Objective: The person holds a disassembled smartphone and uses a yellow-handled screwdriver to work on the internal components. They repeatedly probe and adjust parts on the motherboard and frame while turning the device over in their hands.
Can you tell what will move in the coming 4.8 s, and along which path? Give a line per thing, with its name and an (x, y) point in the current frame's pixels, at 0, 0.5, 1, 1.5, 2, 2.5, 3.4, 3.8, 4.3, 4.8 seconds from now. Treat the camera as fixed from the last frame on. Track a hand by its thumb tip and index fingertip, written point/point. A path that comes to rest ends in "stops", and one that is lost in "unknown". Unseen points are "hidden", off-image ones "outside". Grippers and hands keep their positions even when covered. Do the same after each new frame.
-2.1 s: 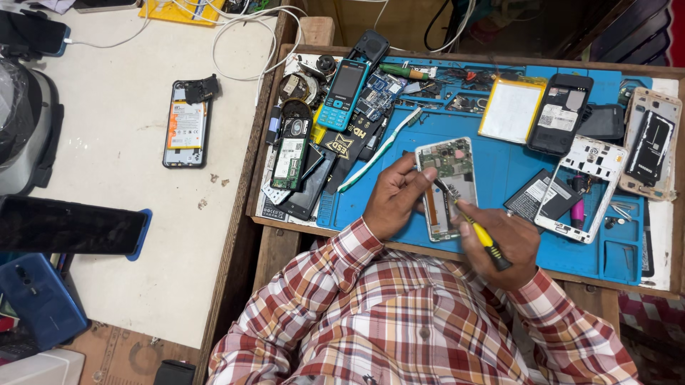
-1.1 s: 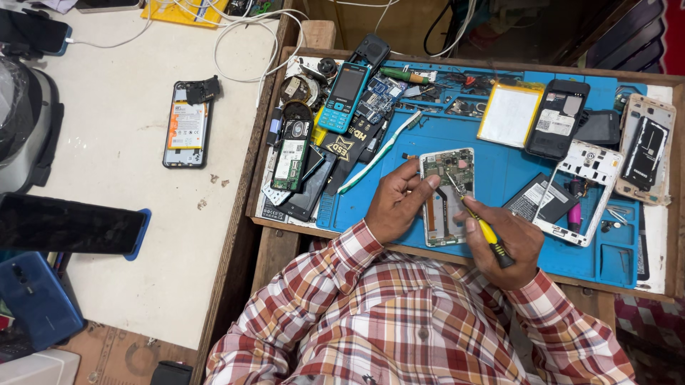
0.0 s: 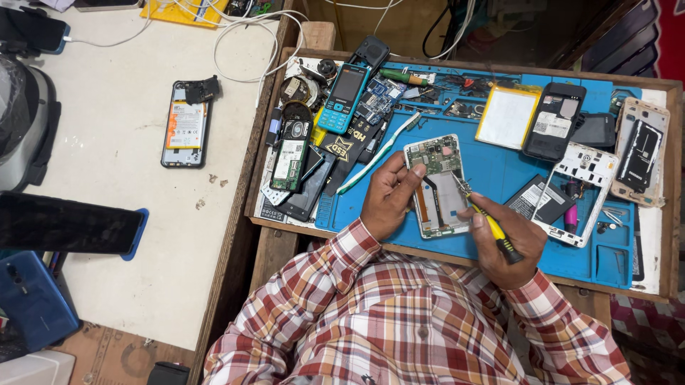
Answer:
white opened smartphone with exposed green motherboard: (439, 185) (440, 191) (431, 190) (443, 214) (432, 190) (440, 196) (446, 197) stops
yellow and black screwdriver: (493, 225) (499, 222) (511, 206) (492, 211) (504, 217) (482, 223) (481, 225) (480, 230) (504, 221) (492, 222)
left hand: (421, 167)/(430, 164) (425, 171)/(433, 168) (418, 165)/(427, 160) (435, 194)/(448, 180) (420, 172)/(428, 161) (431, 178)/(437, 167) (440, 184)/(446, 172) stops
right hand: (478, 214)/(476, 195) (484, 212)/(483, 191) (498, 200)/(496, 181) (475, 204)/(466, 193) (495, 210)/(486, 185) (467, 218)/(467, 194) (467, 219)/(467, 193) (466, 224)/(461, 201) (493, 214)/(491, 187) (483, 215)/(482, 188)

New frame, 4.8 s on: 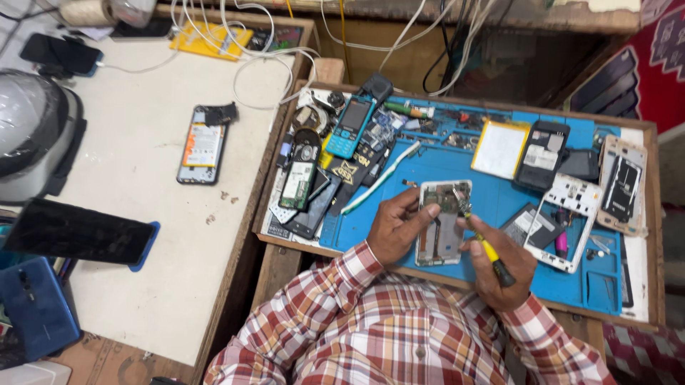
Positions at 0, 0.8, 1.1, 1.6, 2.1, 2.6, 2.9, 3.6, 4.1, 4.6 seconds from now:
white opened smartphone with exposed green motherboard: (443, 222) (439, 219) (437, 214) (435, 212) (436, 212) (439, 211) (432, 207) (440, 214) (438, 213) (433, 238)
yellow and black screwdriver: (487, 248) (496, 242) (496, 246) (491, 247) (487, 249) (487, 247) (491, 249) (478, 255) (475, 250) (461, 271)
left hand: (433, 209)/(442, 199) (428, 201)/(437, 191) (425, 196)/(432, 189) (423, 197)/(431, 189) (423, 197)/(431, 187) (427, 198)/(433, 191) (419, 190)/(426, 183) (426, 196)/(434, 189) (424, 195)/(432, 191) (416, 215)/(426, 215)
right hand: (478, 241)/(477, 216) (485, 236)/(484, 210) (483, 238)/(480, 214) (477, 239)/(477, 215) (474, 242)/(472, 220) (475, 241)/(473, 218) (477, 241)/(475, 217) (464, 247)/(460, 225) (462, 243)/(458, 222) (451, 265)/(445, 242)

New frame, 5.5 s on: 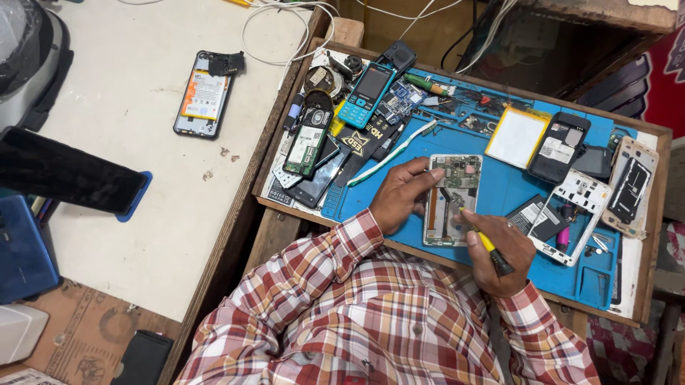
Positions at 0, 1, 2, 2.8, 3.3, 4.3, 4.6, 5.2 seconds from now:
white opened smartphone with exposed green motherboard: (452, 200) (455, 196) (456, 219) (446, 216) (448, 217) (462, 217) stops
yellow and black screwdriver: (484, 240) (464, 241) (497, 223) (488, 240) (489, 241) (499, 224) (496, 224) (504, 225)
left hand: (438, 172)/(447, 176) (436, 171)/(447, 172) (449, 190)/(460, 190) (453, 201)/(455, 189) (455, 204)/(456, 193) (444, 181)/(454, 170) stops
right hand: (472, 231)/(468, 209) (454, 233)/(451, 214) (482, 212)/(478, 207) (476, 231)/(481, 213) (474, 231)/(473, 214) (480, 214)/(475, 210) (476, 215)/(473, 212) (486, 211)/(478, 212)

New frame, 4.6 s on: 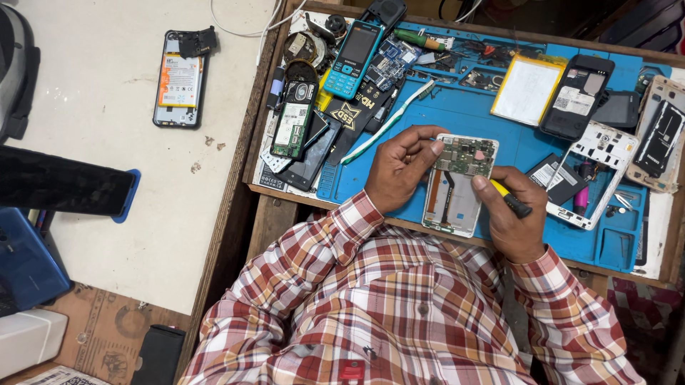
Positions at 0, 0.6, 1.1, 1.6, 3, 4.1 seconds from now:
white opened smartphone with exposed green motherboard: (460, 185) (463, 185) (460, 195) (465, 221) (456, 181) (440, 160)
yellow and black screwdriver: (500, 189) (509, 190) (505, 195) (507, 220) (500, 182) (485, 175)
left hand: (437, 148)/(447, 135) (440, 150)/(450, 135) (439, 159)/(443, 147) (446, 182)/(440, 134) (543, 21)/outside (440, 133)/(436, 129)
right hand: (478, 182)/(474, 178) (488, 176)/(480, 177) (484, 184)/(477, 186) (491, 209)/(477, 212) (483, 171)/(475, 171) (472, 159)/(469, 163)

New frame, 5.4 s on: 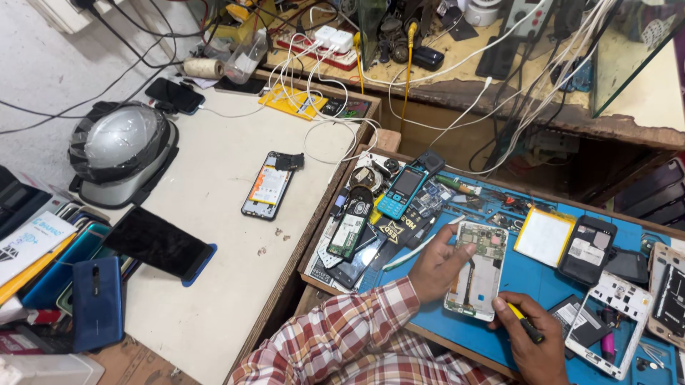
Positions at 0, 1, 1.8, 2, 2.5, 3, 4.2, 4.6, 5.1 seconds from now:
white opened smartphone with exposed green motherboard: (476, 269) (491, 303) (492, 300) (484, 270) (483, 274) (480, 275) stops
yellow and black screwdriver: (515, 311) (540, 325) (543, 322) (534, 323) (526, 323) (524, 323) (533, 326) stops
left hand: (470, 249)/(475, 231) (487, 283)/(491, 281) (478, 266)/(481, 269) (464, 242)/(470, 246) (474, 255)/(474, 245) (472, 253)/(483, 245) (475, 261)/(485, 249) stops
right hand: (499, 305)/(493, 301) (521, 300)/(508, 306) (525, 300)/(511, 301) (516, 304)/(501, 304) (508, 308)/(497, 307) (507, 309)/(495, 308) (522, 320)/(524, 298) stops

